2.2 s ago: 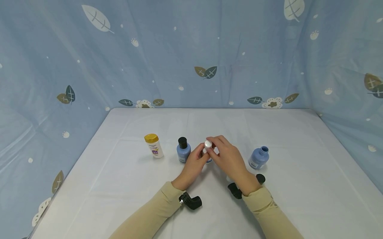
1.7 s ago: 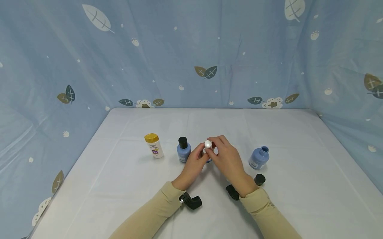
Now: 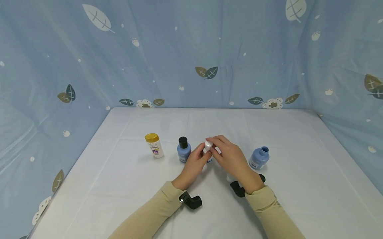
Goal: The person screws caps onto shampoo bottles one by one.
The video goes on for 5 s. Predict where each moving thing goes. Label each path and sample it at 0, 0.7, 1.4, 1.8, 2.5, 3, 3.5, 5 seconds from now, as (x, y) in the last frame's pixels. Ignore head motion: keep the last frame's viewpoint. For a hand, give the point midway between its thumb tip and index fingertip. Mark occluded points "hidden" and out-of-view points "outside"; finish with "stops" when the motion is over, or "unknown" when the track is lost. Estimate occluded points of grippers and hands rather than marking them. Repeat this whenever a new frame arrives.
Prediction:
left hand: (211, 150) (211, 149) (211, 150) (211, 150) (210, 148) (211, 147) (210, 139) (232, 147)
right hand: (208, 145) (208, 145) (208, 146) (208, 146) (208, 145) (215, 139) (225, 142) (228, 180)

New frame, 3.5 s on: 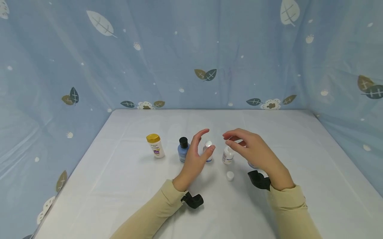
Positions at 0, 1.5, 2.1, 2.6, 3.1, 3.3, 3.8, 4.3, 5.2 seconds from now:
white bottle cap: (230, 176) (230, 176) (230, 176) (237, 165) (237, 143) (235, 144) (232, 146) stops
left hand: (210, 138) (231, 146) (232, 150) stops
right hand: (224, 141) (227, 178) (230, 176) (234, 164) (235, 145) (233, 145) (232, 148) stops

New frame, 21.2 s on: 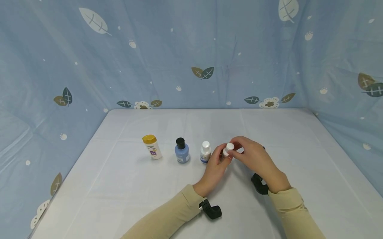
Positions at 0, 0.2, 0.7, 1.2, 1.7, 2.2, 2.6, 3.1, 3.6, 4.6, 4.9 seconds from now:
black bottle cap: (257, 177) (257, 177) (257, 177) (257, 177) (257, 177) (257, 177) (257, 177) (256, 178) (262, 169) (270, 149) (268, 148)
left hand: (230, 151) (230, 151) (231, 149) (237, 153) (249, 164) (255, 156) (261, 152) (261, 152) (259, 151) (261, 153) (262, 154)
right hand: (229, 150) (229, 150) (237, 141) (246, 142) (255, 150) (259, 169) (256, 172) (255, 179) (260, 168) (274, 149) (270, 148)

